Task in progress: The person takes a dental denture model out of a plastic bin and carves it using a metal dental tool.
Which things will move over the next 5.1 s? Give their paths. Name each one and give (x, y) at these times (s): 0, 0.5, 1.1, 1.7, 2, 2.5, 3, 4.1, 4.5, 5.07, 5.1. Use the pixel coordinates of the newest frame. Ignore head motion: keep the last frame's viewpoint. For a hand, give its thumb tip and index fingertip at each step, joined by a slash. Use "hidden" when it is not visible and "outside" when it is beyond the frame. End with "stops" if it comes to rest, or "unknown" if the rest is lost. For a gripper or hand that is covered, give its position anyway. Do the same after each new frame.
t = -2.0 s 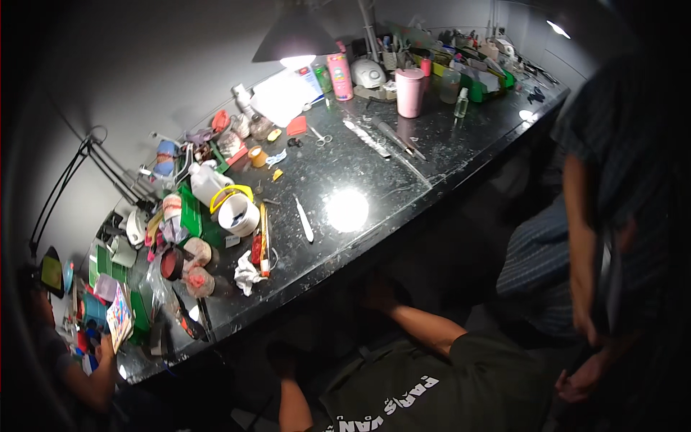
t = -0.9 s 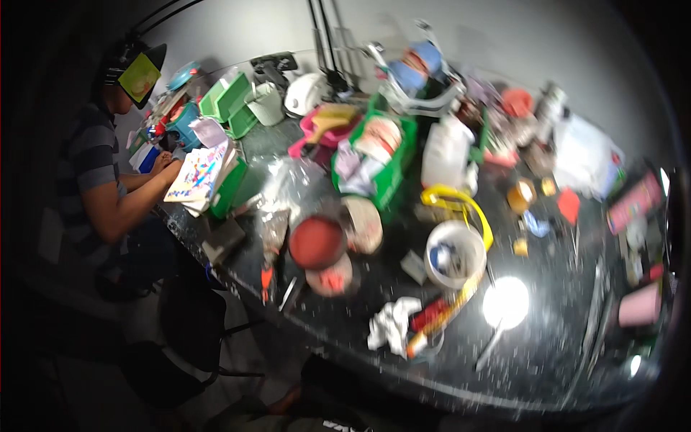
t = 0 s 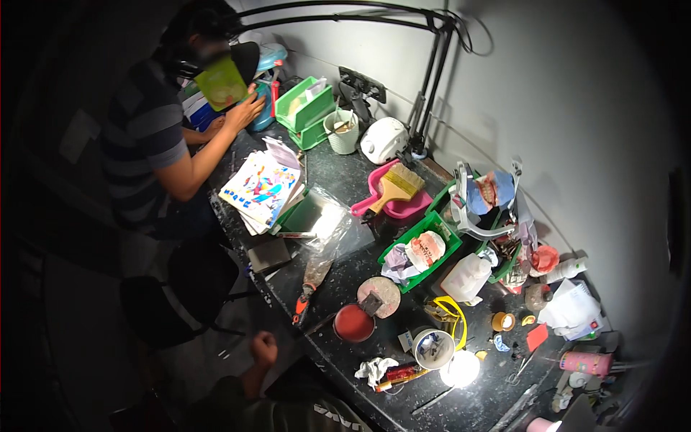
green plastic bin with folded paper: (304, 104) (304, 104) (307, 96) (305, 92) (305, 142) (297, 254) (284, 269) stops
green bin holding a plaster dental cast: (420, 252) (420, 252) (420, 252) (420, 252) (420, 252) (420, 252) (420, 252) (417, 248) (415, 238) stops
left hand: (267, 332)/(265, 333) (262, 149)/(249, 136) (303, 109)/(279, 90) (297, 104)/(274, 83) (295, 159)/(277, 121) (288, 288)/(261, 248) (283, 302)/(254, 269) stops

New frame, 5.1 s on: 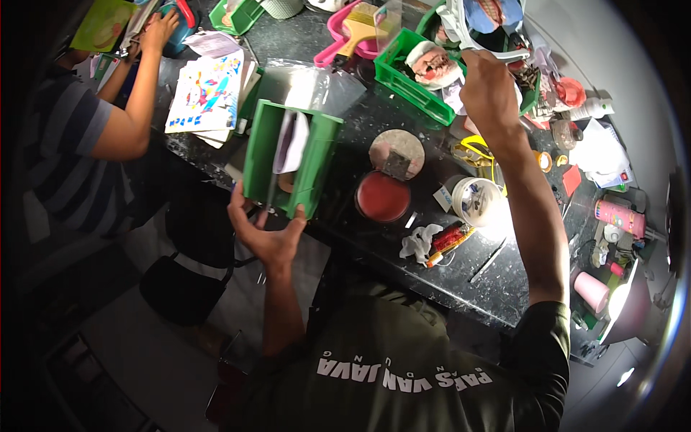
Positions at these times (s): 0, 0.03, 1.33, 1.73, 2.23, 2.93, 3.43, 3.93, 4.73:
green plastic bin with folded paper: (292, 159) (286, 160) (270, 239) (279, 243) (271, 238) (359, 259) (373, 253) (333, 268) (355, 256)
green bin holding a plaster dental cast: (422, 76) (419, 76) (427, 76) (429, 81) (433, 88) stops
left hand: (298, 204)/(245, 178) (295, 204)/(242, 178) (269, 277)/(225, 248) (277, 277)/(234, 246) (269, 277)/(230, 246) (343, 295)/(314, 251) (357, 284)/(331, 245) (320, 306)/(279, 264) (348, 282)/(307, 253)
right hand: (471, 67)/(469, 67) (472, 72)/(469, 69) (405, 122)/(404, 107) (426, 131)/(421, 114) (536, 213)/(542, 203) (571, 300)/(574, 299) (525, 292)/(527, 289) (399, 236)/(413, 204) (421, 190)/(437, 163)

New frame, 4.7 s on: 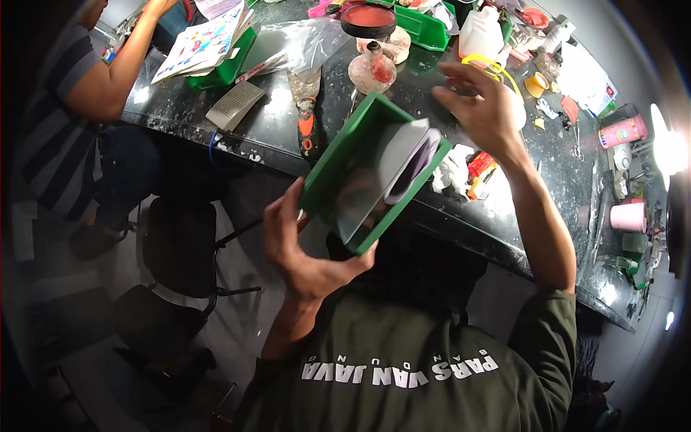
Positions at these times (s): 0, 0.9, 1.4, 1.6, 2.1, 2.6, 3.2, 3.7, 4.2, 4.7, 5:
green plastic bin with folded paper: (375, 173) (394, 162) (389, 159) (391, 161) (397, 156) (406, 153) (407, 144) (411, 139) (435, 160) (491, 14) outside
green plastic bin with paper and dentures: outside outside outside outside outside outside outside outside outside outside (242, 5)
left hand: (368, 230)/(303, 175) (365, 154)/(352, 133) (355, 146)/(345, 137) (358, 149)/(344, 140) (360, 147)/(347, 140) (368, 157)/(354, 150) (364, 158)/(351, 145) outside outside outside (243, 13)/(213, 7)
right hand: (437, 89)/(444, 64) (428, 133)/(421, 119) (410, 150)/(400, 141) (402, 151)/(401, 136) (400, 150)/(399, 132) (399, 162)/(401, 144) (398, 158)/(400, 149) (431, 161)/(462, 161) (453, 170)/(470, 167) (526, 8)/(538, 19) outside

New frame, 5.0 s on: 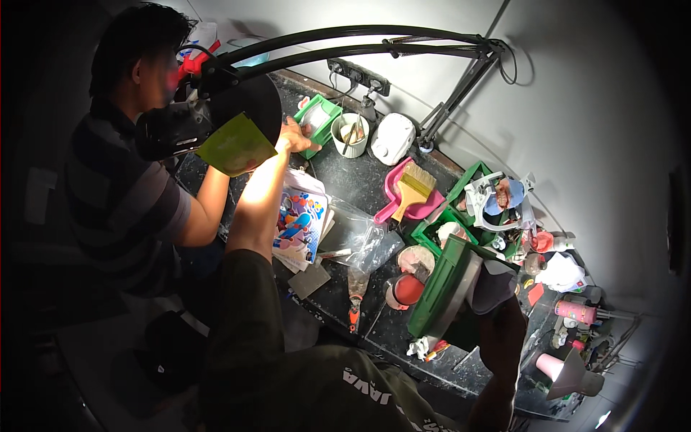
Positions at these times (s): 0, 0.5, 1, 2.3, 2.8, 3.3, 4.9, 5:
green plastic bin with folded paper: (462, 294) (453, 278) (452, 282) (442, 195) (334, 118) (290, 141) (326, 152) (326, 152)
green plastic bin with paper and dentures: (315, 124) (321, 126) (315, 124) (343, 263) (319, 300) (296, 307) (333, 330) (359, 340)
left hand: (316, 144)/(287, 116) (326, 142)/(301, 106) (317, 138)/(291, 105) (344, 303)/(308, 250) (319, 336)/(279, 293) (303, 335)/(263, 301) (326, 365)/(275, 324) (344, 376)/(296, 338)
right hand: (478, 303)/(491, 293) (469, 285)/(480, 278) (471, 290)/(479, 274) (470, 194)/(467, 171) (333, 94)/(338, 101) (311, 107)/(310, 106) (508, 336)/(510, 313) (509, 347)/(513, 325)

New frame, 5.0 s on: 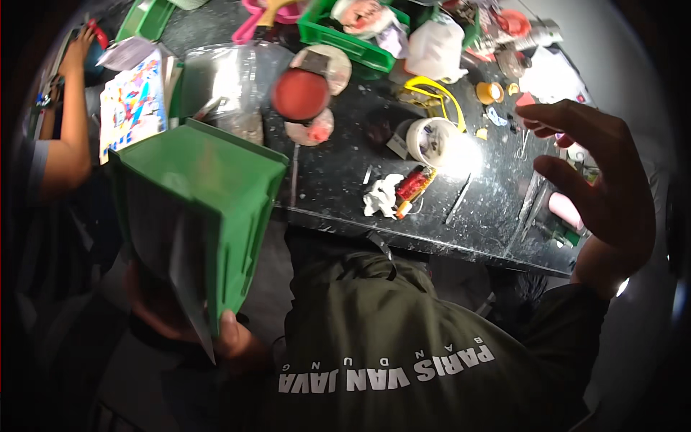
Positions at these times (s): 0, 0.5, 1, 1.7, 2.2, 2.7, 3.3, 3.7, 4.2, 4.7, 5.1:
green plastic bin with paper and dentures: (200, 221) (340, 227) (347, 209) (342, 189) (334, 181) (341, 182) stops
pink denture model: hidden (314, 235) (333, 231) (324, 218) (334, 180) (408, 189) (449, 196) (473, 184) (464, 183) (459, 172) (448, 155)
left hand: (220, 300)/(124, 260) (337, 260)/(284, 218) (367, 233)/(309, 211) (321, 220)/(313, 218) (317, 211)/(311, 206) (307, 237)/(308, 232) (451, 209)/(457, 183) (466, 196)/(477, 172) (455, 193)/(469, 174) (457, 180)/(465, 162) (448, 162)/(453, 140)
right hand: (546, 155)/(535, 105) (481, 230)/(492, 200) (450, 253)/(451, 243) (340, 204)/(348, 195) (343, 177)/(354, 170) (436, 192)/(431, 177) (463, 191)/(450, 194) (485, 179)/(473, 175) (471, 190)/(464, 185) (484, 192)/(484, 186) (464, 201)/(462, 193)

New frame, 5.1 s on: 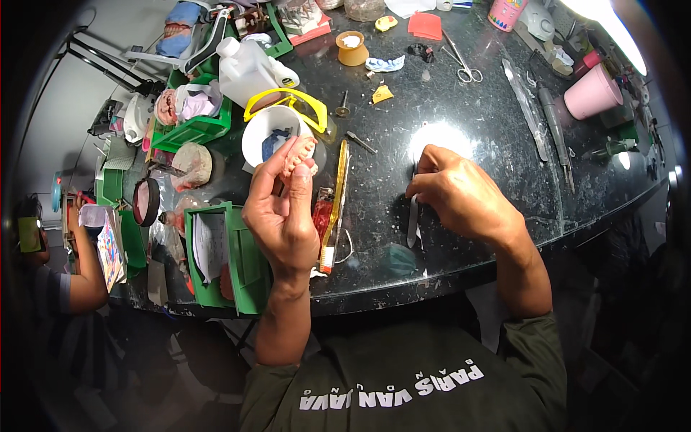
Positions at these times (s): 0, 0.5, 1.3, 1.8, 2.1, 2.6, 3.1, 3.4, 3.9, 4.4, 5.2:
pink denture model: (300, 157) (281, 174) (308, 164) (315, 166) (320, 171) (330, 176) (337, 171) (339, 166) (342, 171) (341, 173) (370, 217)
thin metal dental carving tool: (344, 200) (344, 200) (343, 229) (360, 226) (392, 205) (446, 174) (427, 187) (435, 192) (431, 180) (435, 178) (431, 192)
left hand: (303, 164)/(294, 135) (258, 174)/(271, 135) (291, 164)/(306, 141) (330, 168)/(315, 138) (336, 172)/(322, 138) (334, 172)/(333, 140) (313, 165)/(336, 139) (347, 180)/(336, 138) (358, 183)/(334, 149) (353, 181)/(329, 149) (370, 204)/(371, 186)
right hand: (426, 198)/(413, 189) (427, 167)/(419, 164) (369, 216)/(362, 211) (390, 212)/(386, 204) (401, 206)/(388, 190) (444, 145)/(407, 149) (393, 176)/(390, 163) (387, 179)/(387, 175) (384, 173)/(384, 175) (391, 172)/(389, 175) (405, 163)/(425, 166)

